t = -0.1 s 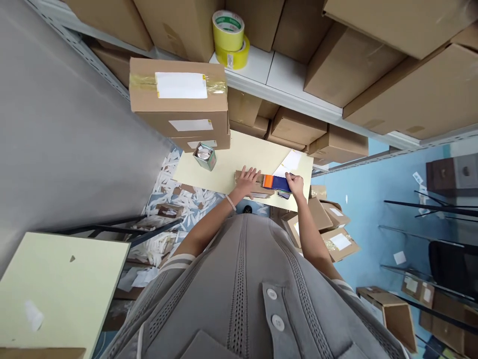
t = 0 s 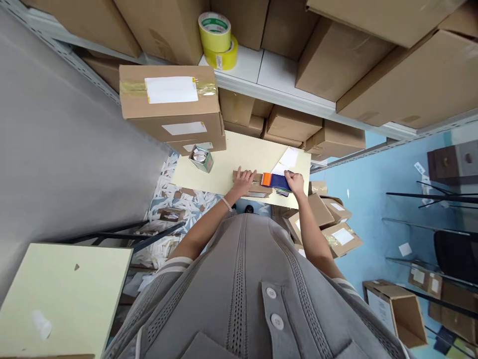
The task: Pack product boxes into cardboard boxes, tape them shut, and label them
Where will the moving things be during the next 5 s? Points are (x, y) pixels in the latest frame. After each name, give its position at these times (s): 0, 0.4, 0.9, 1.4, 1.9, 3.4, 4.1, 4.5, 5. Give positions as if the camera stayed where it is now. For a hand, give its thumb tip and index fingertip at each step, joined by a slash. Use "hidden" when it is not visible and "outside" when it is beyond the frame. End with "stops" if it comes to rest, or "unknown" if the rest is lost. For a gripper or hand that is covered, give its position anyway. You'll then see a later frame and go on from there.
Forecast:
small brown cardboard box: (252, 183) (249, 187) (249, 187) (248, 187) (246, 187) (247, 186) (244, 185) (244, 187) (261, 167)
orange and blue tape dispenser: (276, 182) (297, 190) (274, 190) (277, 191) (279, 200) (262, 66) (268, 67) stops
left hand: (249, 193)/(257, 172) (242, 192)/(253, 176) (243, 196)/(253, 178) (243, 195)/(253, 177) (242, 194)/(251, 177) stops
right hand: (285, 170)/(291, 183) (305, 181)/(306, 194) (278, 181)/(281, 188) (271, 187)/(279, 191) (277, 192)/(279, 193) (268, 70)/(270, 70) (261, 183)/(258, 183) (260, 184)/(257, 185) (294, 170)/(277, 168)

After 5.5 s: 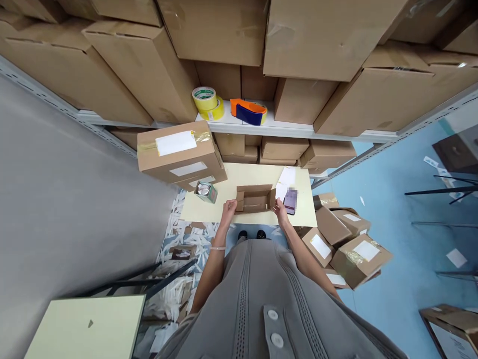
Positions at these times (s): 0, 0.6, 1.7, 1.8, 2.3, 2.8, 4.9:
small brown cardboard box: (255, 200) (250, 206) (232, 228) (222, 246) outside outside outside
left hand: (234, 201)/(236, 200) (228, 207)/(227, 202) (221, 252)/(211, 241) (215, 278)/(202, 270) outside outside unknown
right hand: (277, 197)/(272, 200) (268, 208)/(269, 209) unknown

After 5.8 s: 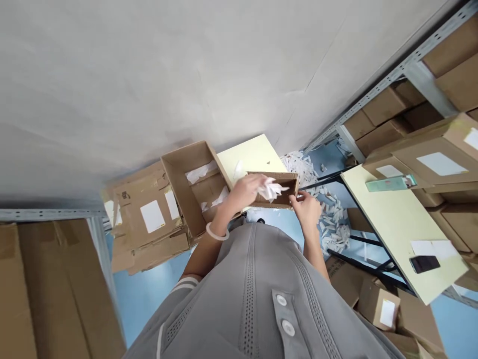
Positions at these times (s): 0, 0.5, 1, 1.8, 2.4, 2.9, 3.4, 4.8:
small brown cardboard box: (273, 190) (271, 191) (324, 208) (410, 238) (414, 219) (417, 220) (447, 220) (415, 223)
green and pink product box: (391, 183) (391, 183) (391, 183) (391, 183) (391, 183) (394, 180) (417, 179) (409, 223)
bunch of white packing paper: (271, 189) (280, 193) (324, 211) (411, 238) (418, 218) (430, 218) stops
left hand: (253, 186)/(266, 182) (269, 196)/(279, 186) (321, 190)/(328, 184) (408, 221)/(402, 211) (414, 207)/(409, 203) (416, 189)/(416, 175) (446, 175)/(438, 159) (425, 215)/(412, 206)
right hand: (293, 196)/(296, 195) (295, 201)/(297, 199) (335, 227)/(334, 225) (422, 260)/(414, 257) (425, 236)/(421, 235) (440, 238)/(440, 241) (470, 228)/(458, 225) (434, 234)/(426, 235)

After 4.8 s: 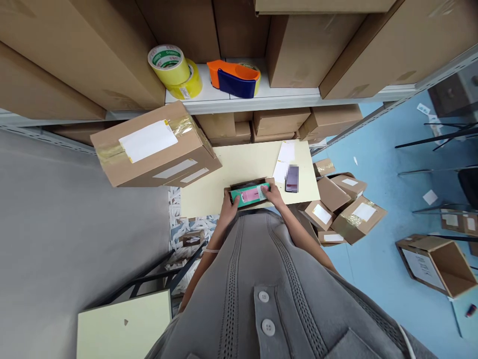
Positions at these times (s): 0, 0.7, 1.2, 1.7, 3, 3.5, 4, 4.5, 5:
small brown cardboard box: (249, 193) (252, 196) (249, 193) (249, 193) (238, 193) (216, 202) (140, 260) (140, 275) hidden
green and pink product box: (249, 194) (233, 193) (216, 194) (201, 194) stops
bunch of white packing paper: (244, 193) (244, 193) (244, 193) (244, 193) (235, 192) (215, 204) (144, 256) (144, 270) hidden
left hand: (239, 196)/(232, 190) (217, 198)/(205, 197) unknown
right hand: (263, 188)/(265, 188) (266, 181)/(263, 186) (269, 184)/(267, 187) (272, 184)/(270, 187) (261, 186)/(260, 185) (250, 187)/(249, 184) (238, 192)/(238, 190) (238, 196)/(237, 194) (234, 198)/(234, 191)

